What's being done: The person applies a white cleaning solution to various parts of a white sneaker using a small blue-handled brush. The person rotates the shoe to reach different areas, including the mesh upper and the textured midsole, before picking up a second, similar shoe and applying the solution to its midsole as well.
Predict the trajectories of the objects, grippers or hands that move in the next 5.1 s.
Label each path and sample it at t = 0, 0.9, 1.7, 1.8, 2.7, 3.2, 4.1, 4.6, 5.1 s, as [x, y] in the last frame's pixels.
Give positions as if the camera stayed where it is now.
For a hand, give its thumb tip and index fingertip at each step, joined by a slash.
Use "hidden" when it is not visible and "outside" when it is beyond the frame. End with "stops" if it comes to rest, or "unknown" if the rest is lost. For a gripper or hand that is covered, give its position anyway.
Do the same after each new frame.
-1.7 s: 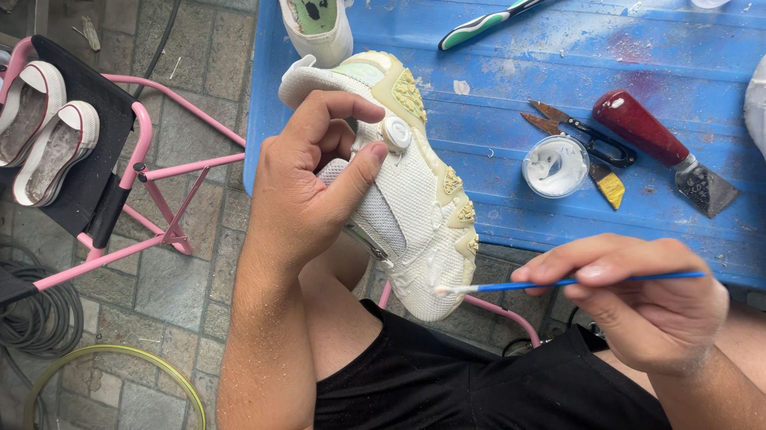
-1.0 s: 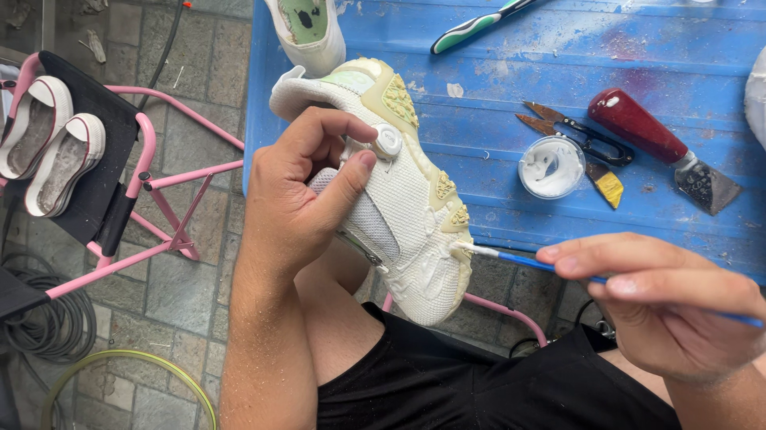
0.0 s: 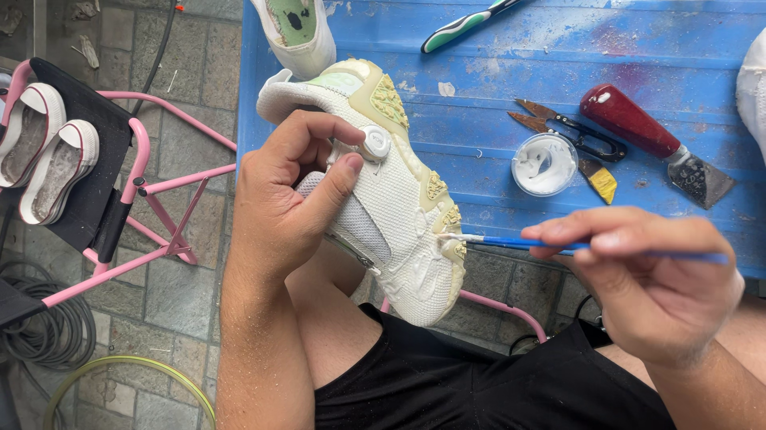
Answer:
white mesh sneaker with yellowish sole: [381, 197] [379, 194] [384, 197] [384, 198] [394, 194] [397, 195] [401, 179] stops
small blue-handled brush: [580, 247] [578, 278] [657, 173] [652, 168] [539, 245] [523, 332] [517, 338] [511, 336] [538, 318]
left hand: [359, 162]/[354, 140] [356, 157]/[351, 136] [357, 156]/[337, 136] [354, 155]/[335, 138] [371, 140]/[352, 129] [375, 137]/[359, 131] [373, 98]/[358, 89] [374, 98]/[359, 90] [375, 100]/[363, 93]
right hand: [588, 249]/[613, 225] [572, 280]/[590, 259] [643, 164]/[669, 160] [648, 156]/[671, 152] [555, 246]/[572, 229] [522, 333]/[551, 338] [517, 345]/[534, 349] [516, 349]/[531, 351] [537, 325]/[555, 319]

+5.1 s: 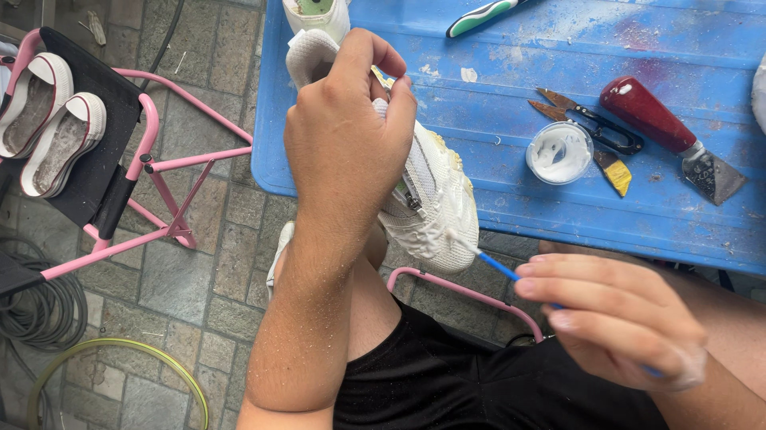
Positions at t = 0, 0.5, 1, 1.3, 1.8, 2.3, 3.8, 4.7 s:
white mesh sneaker with yellowish sole: [419, 165] [395, 179] [381, 157] [381, 157] [381, 157] [381, 157] [386, 208] [404, 176]
small blue-handled brush: [551, 303] [662, 191] [663, 178] [640, 177] [668, 173] [683, 156] [679, 160] [594, 228]
left hand: [404, 81]/[393, 73] [404, 103]/[389, 97] [550, 197]/[547, 94] [555, 177]/[569, 78] [558, 173]/[571, 74] [446, 91]/[380, 62] [353, 188]/[308, 157] [402, 109]/[353, 85]
right hand: [549, 311]/[569, 304] [649, 187]/[681, 183] [645, 172]/[670, 164] [632, 178]/[653, 180] [661, 161]/[687, 161] [703, 151]/[715, 148] [746, 169]/[731, 176] [631, 234]/[643, 224]

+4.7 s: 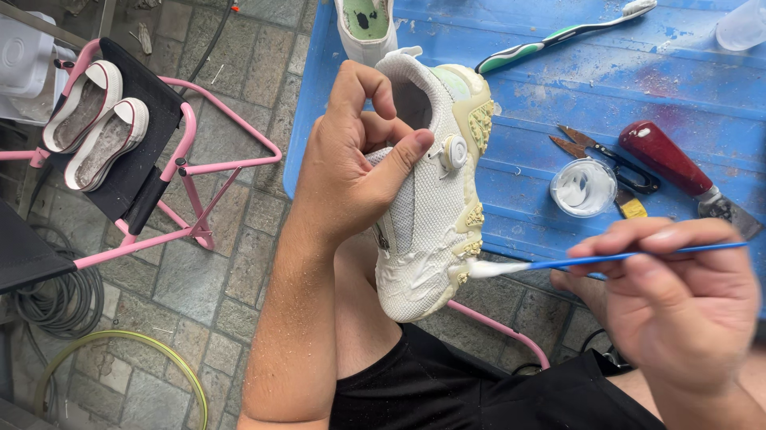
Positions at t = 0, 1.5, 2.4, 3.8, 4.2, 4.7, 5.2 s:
white mesh sneaker with yellowish sole: [425, 197] [424, 195] [410, 177] [404, 216] stops
small blue-handled brush: [608, 258] [567, 306] [511, 348] [680, 214] [690, 210] [628, 275] [574, 311]
left hand: [428, 136]/[385, 113] [425, 134]/[387, 131] [390, 105]/[364, 124] [403, 155]/[368, 148] [415, 176]/[366, 147] [419, 171]/[396, 163] [420, 173]/[395, 165]
right hand: [644, 267]/[657, 257] [572, 313]/[590, 302] [523, 386]/[539, 387] [678, 213]/[694, 210] [693, 211]/[707, 209] [645, 282]/[674, 265] [575, 315]/[594, 304]

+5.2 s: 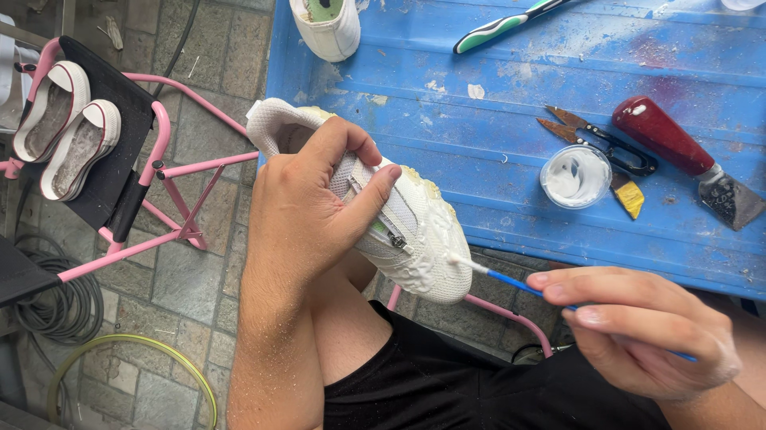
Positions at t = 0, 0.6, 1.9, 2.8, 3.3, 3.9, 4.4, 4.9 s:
white mesh sneaker with yellowish sole: [385, 209] [381, 200] [367, 197] [367, 174] [362, 176] [405, 176] [406, 181] [363, 176]
small blue-handled brush: [569, 306] [581, 319] [580, 308] [664, 220] [673, 181] [607, 179] [563, 189] [529, 257]
left hand: [395, 169]/[368, 162] [384, 149]/[355, 149] [341, 236]/[334, 136] [337, 210]/[333, 168] [342, 209]/[332, 171] [411, 193]/[424, 177] [383, 189]/[388, 194] [348, 193]/[325, 170]
right hand: [570, 310]/[588, 298] [569, 305]/[594, 304] [588, 307]/[611, 323] [660, 228]/[683, 227] [750, 199]/[707, 203] [632, 175]/[650, 164] [578, 187]/[600, 177] [526, 261]/[552, 255]

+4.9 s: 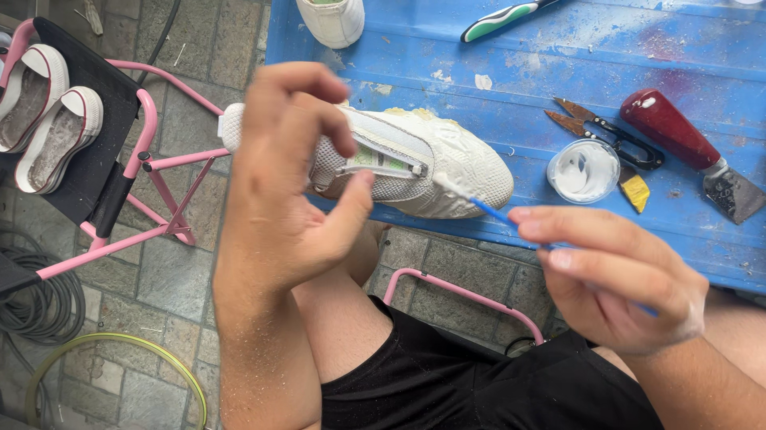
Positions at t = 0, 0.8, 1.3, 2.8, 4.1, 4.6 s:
white mesh sneaker with yellowish sole: [377, 159] [368, 149] [378, 154] [387, 146] stops
small blue-handled brush: [545, 244] [542, 241] [609, 231] [567, 190] [601, 185] [579, 171]
left hand: [361, 176]/[338, 150] [342, 193]/[320, 168] [335, 148]/[308, 155] [335, 115]/[325, 126] stops
right hand: [540, 248]/[569, 242] [535, 247]/[569, 241] [627, 252]/[657, 235] [589, 198]/[609, 192] [595, 182]/[618, 175] [605, 179]/[627, 173]

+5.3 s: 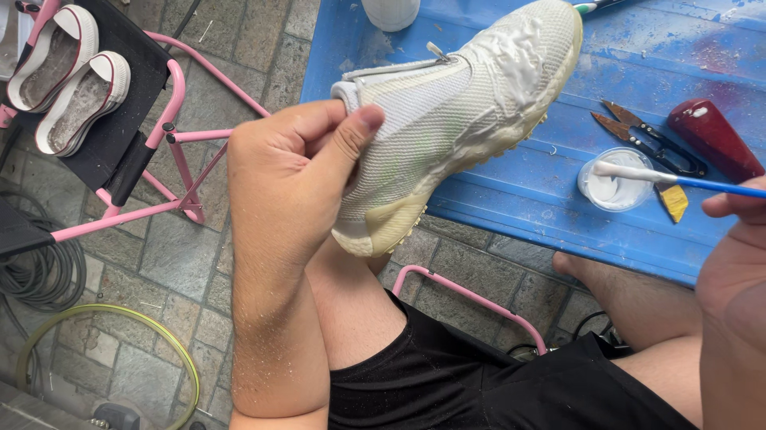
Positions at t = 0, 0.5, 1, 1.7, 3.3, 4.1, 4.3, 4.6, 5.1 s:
white mesh sneaker with yellowish sole: [431, 119] [407, 145] [391, 173] stops
small blue-handled brush: [706, 185] [763, 182] hidden hidden [727, 165] [747, 185] [749, 183] [738, 171] [726, 162]
white mesh sneaker with yellowish sole: hidden hidden [282, 269] [296, 260] [393, 329] [445, 332] [419, 327] [415, 310] [427, 326]
left hand: [379, 112]/[371, 130] [406, 173]/[388, 164] [253, 240]/[256, 247] [284, 266]/[288, 267] [303, 422]/[343, 375] outside outside [330, 407]/[341, 389] [347, 396]/[353, 386]
right hand: [736, 199]/[736, 199] outside [548, 228]/[545, 231] [545, 224]/[541, 230] outside/[757, 185] outside outside outside/[764, 198] outside/[753, 187]

